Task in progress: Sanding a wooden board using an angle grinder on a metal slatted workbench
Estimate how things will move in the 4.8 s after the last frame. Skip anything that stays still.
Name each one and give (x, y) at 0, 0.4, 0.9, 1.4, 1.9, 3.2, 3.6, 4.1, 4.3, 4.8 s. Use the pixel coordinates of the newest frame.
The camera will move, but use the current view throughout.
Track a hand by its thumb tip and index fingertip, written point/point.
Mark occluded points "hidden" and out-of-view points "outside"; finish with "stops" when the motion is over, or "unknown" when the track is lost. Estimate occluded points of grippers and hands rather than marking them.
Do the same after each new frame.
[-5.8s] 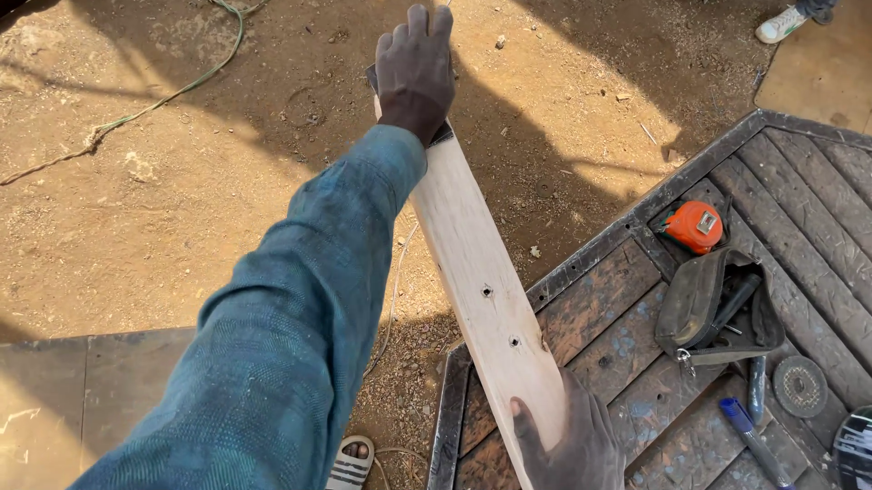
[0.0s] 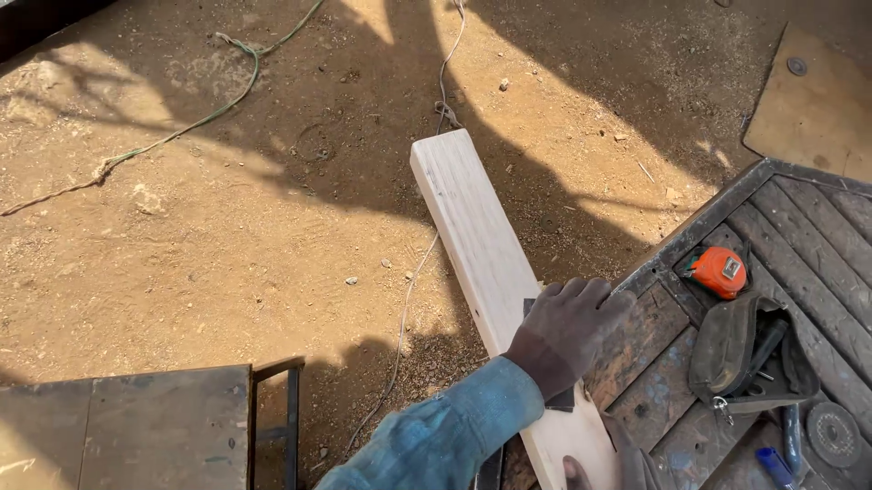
pale wooden board: hidden (515, 307) (510, 306) (512, 294) (509, 290) (506, 286) (513, 312) (483, 237) (486, 276) (472, 224)
dark sandpaper piece: (553, 365) (561, 368) (560, 369) (568, 367) (576, 369) (569, 351) (560, 354) (485, 298) (455, 206) (468, 249)
left hand: (598, 329)/(628, 305) (606, 324)/(625, 304) (611, 320)/(619, 307) (617, 308)/(617, 294) (596, 289)/(615, 257) (545, 292)/(562, 267) (498, 248)/(527, 216) (410, 128)/(430, 130) (392, 126)/(427, 124) (392, 129)/(427, 124)

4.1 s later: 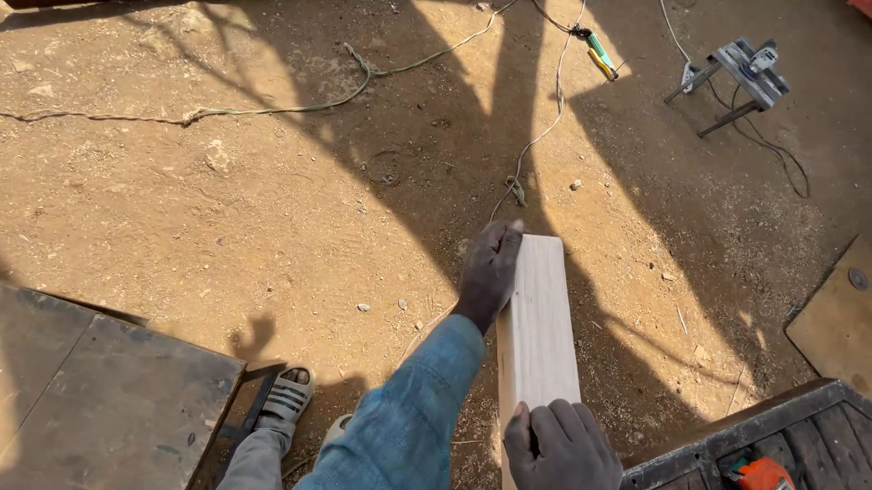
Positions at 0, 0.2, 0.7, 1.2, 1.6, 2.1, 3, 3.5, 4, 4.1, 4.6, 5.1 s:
pale wooden board: (541, 361) (529, 401) (533, 341) (538, 384) (535, 384) (527, 400) (533, 398) (532, 332) (537, 386) (533, 393) (527, 401) (534, 392)
dark sandpaper piece: (535, 441) (531, 323) (531, 376) (530, 234) (523, 246) (545, 350) (541, 300) (534, 368) (523, 194) (521, 228) (517, 260) (531, 457)
left hand: (513, 228)/(528, 235) (494, 217)/(526, 227) (494, 220)/(526, 226) (485, 209)/(522, 226) (489, 205)/(522, 224) (505, 225)/(522, 236) (498, 219)/(523, 234) (484, 209)/(524, 234) (482, 203)/(515, 222) (485, 203)/(518, 224) (481, 206)/(516, 222) (510, 242)/(505, 230)
right hand: (530, 405)/(539, 445) (520, 297)/(533, 329) (526, 342)/(535, 379) (518, 217)/(532, 243) (514, 231)/(526, 261) (535, 313)/(544, 344) (529, 273)/(543, 302) (523, 335)/(531, 372) (514, 178)/(528, 202) (511, 212)/(526, 236) (508, 241)/(520, 268) (526, 413)/(535, 456)

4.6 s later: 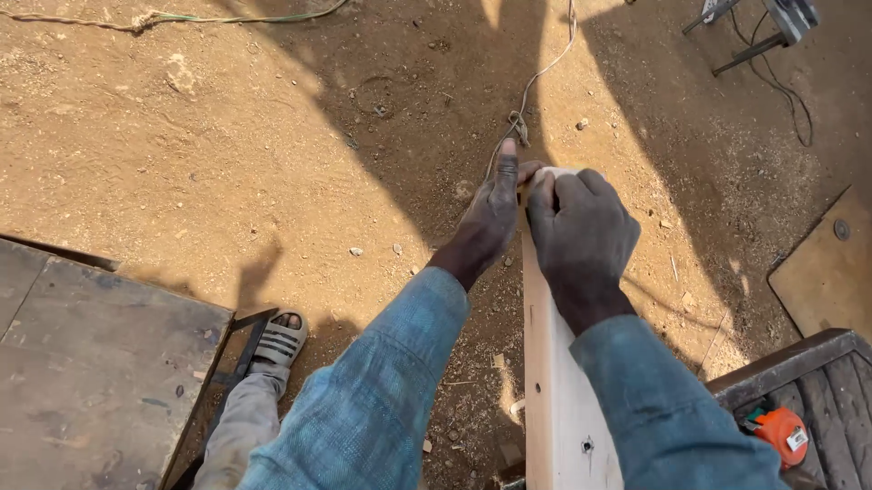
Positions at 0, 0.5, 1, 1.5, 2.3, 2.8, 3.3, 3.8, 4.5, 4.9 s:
pale wooden board: (561, 365) (561, 351) (568, 414) (564, 380) (554, 446) (570, 426) (564, 426) (553, 447) (566, 444) (562, 424)
dark sandpaper piece: (556, 201) (569, 428) (584, 279) (604, 455) (576, 427) outside outside (598, 425) (626, 425) (619, 471)
left hand: (521, 130)/(551, 155) (544, 180)/(533, 165) (569, 237)/(571, 212) (585, 282)/(588, 268) (604, 312)/(594, 277) (585, 261)/(580, 275) (581, 271)/(586, 273) (584, 310)/(586, 317) (566, 369)/(583, 345) (564, 368)/(592, 343)
right hand: (547, 177)/(559, 211) (565, 381)/(572, 426) (578, 262)/(589, 290) (594, 421)/(604, 457) (567, 420)/(580, 434) outside outside (590, 406)/(600, 441) (613, 410)/(623, 445) (613, 439)/(610, 472)

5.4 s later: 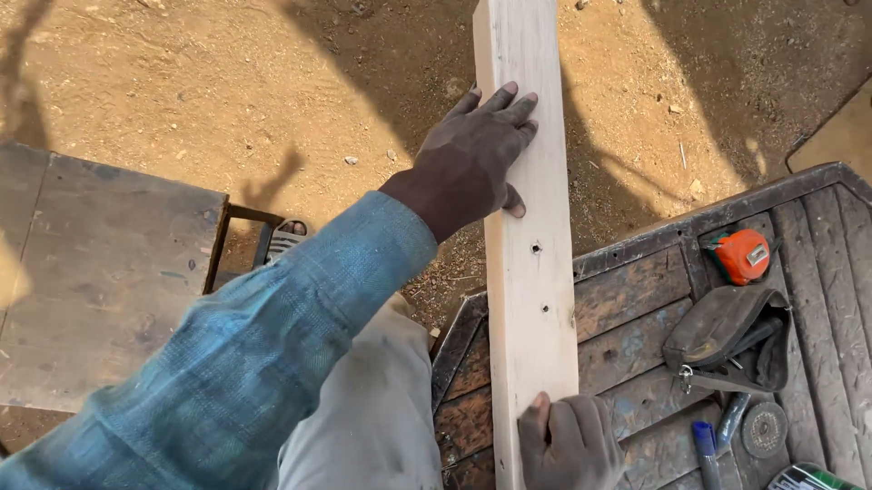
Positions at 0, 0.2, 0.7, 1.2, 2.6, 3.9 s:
pale wooden board: (531, 252) (518, 212) (514, 232) (507, 211) (516, 184) (520, 200)
dark sandpaper piece: (548, 430) (542, 224) (512, 383) (497, 23) (529, 69) outside
left hand: (520, 215)/(538, 120) (521, 150)/(545, 103) (452, 179)/(512, 115) (449, 144)/(476, 52) (515, 184)/(497, 103) (490, 285)/(491, 235)
right hand: (543, 377)/(545, 417) (532, 197)/(539, 231) (510, 330)/(511, 368) outside/(518, 34) (521, 39)/(533, 75) outside

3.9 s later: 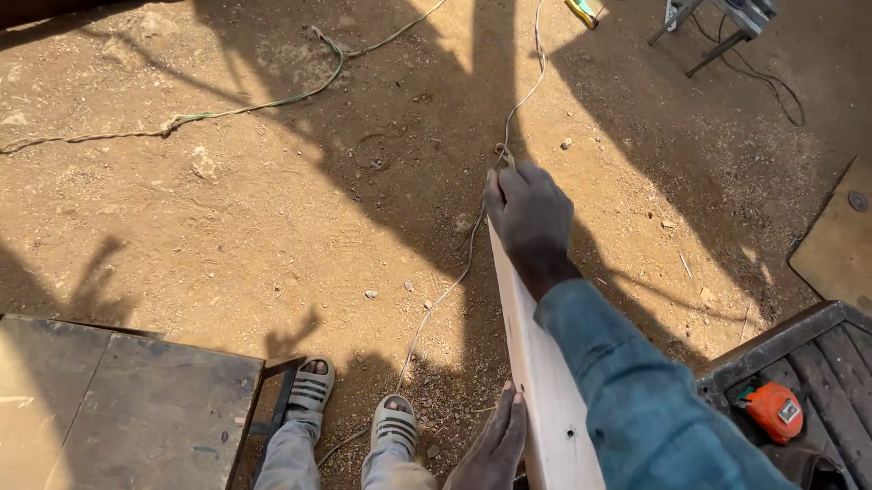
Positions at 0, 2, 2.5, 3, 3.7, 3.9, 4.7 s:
pale wooden board: (545, 367) (578, 463) (550, 414) (568, 457) (565, 480) (569, 483) outside
dark sandpaper piece: (501, 195) hidden outside outside outside outside outside
left hand: (527, 461)/(521, 403) outside outside outside outside outside outside

